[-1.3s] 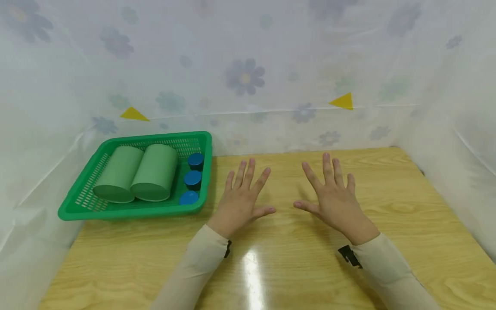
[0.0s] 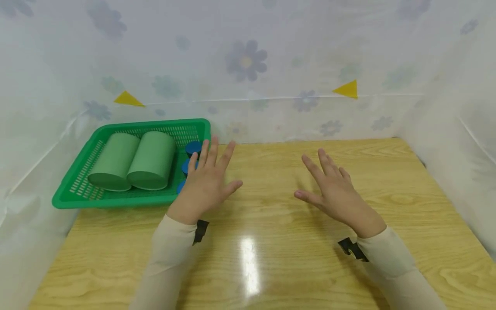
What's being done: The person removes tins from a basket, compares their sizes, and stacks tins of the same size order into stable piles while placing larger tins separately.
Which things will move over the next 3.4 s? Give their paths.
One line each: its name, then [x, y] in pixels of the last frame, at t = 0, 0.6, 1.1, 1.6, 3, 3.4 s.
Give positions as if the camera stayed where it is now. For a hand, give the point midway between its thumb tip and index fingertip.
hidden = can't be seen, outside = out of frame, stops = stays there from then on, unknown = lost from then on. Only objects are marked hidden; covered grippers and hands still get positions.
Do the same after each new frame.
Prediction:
left hand: [240, 162] [193, 153] [166, 156] [119, 162] [81, 182] unknown

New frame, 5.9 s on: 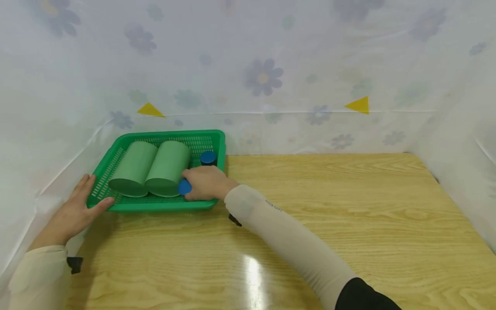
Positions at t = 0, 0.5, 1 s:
small blue round tin: [185, 186] [186, 169] [206, 161]
right hand: [187, 188] [183, 168] [206, 161]

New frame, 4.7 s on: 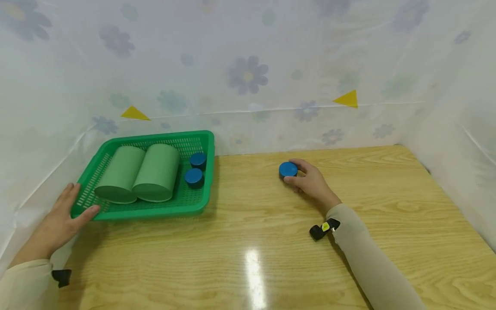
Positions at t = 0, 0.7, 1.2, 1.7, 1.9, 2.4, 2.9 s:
right hand: [289, 169] [289, 167] [292, 156] [272, 147] [259, 146] [236, 145] [213, 148]

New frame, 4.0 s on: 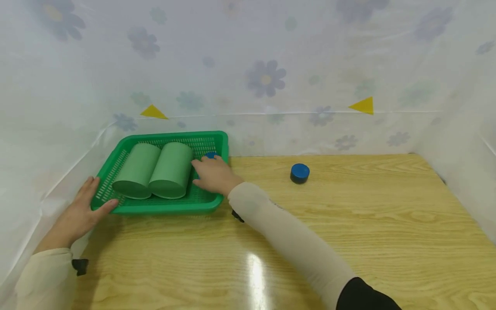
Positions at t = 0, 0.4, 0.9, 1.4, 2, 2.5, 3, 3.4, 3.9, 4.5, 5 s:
small blue round tin: hidden hidden [197, 183] [196, 185] [191, 178] [189, 175] [190, 166] [193, 161] [197, 153] [218, 147] [234, 152]
right hand: [195, 174] [198, 183] [199, 186] [196, 182] [190, 174] [186, 172] [189, 161] [191, 159] [196, 151] [220, 145] [235, 150]

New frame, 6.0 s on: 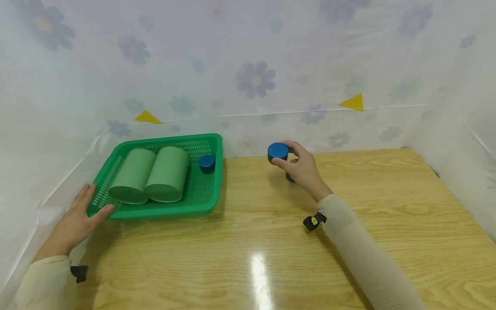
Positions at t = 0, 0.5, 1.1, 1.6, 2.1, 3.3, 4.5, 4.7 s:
small blue round tin: [277, 153] [297, 159] [297, 164] stops
right hand: [279, 151] [299, 157] [298, 161] [298, 161] [297, 162] [300, 151] [222, 152] [209, 151]

